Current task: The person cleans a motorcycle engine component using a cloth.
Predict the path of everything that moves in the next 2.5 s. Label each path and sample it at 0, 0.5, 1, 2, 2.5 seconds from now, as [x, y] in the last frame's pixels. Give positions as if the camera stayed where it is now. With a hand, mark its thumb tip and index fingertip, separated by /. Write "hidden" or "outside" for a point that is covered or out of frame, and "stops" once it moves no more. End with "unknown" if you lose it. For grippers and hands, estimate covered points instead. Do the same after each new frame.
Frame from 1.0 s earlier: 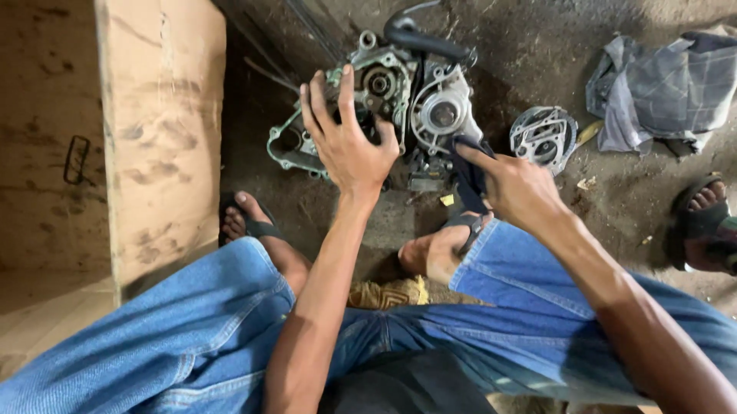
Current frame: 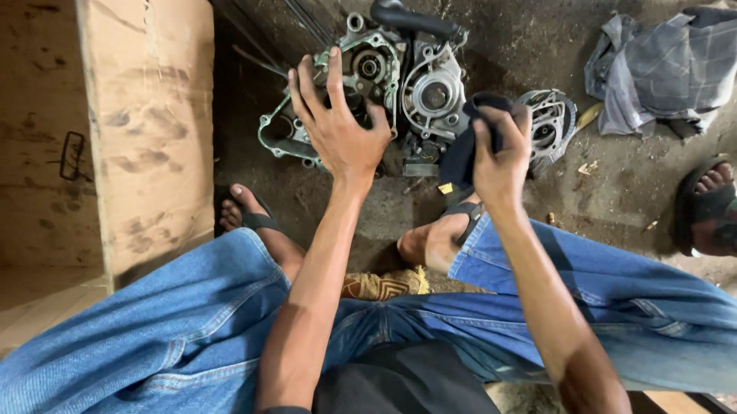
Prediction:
dark navy cleaning cloth: [472, 138] [490, 175] [445, 180] [450, 179] [455, 159]
right hand: [471, 129]/[473, 121] [499, 171]/[499, 156] [446, 205]/[450, 171] [473, 200]/[452, 167] [460, 185]/[460, 144]

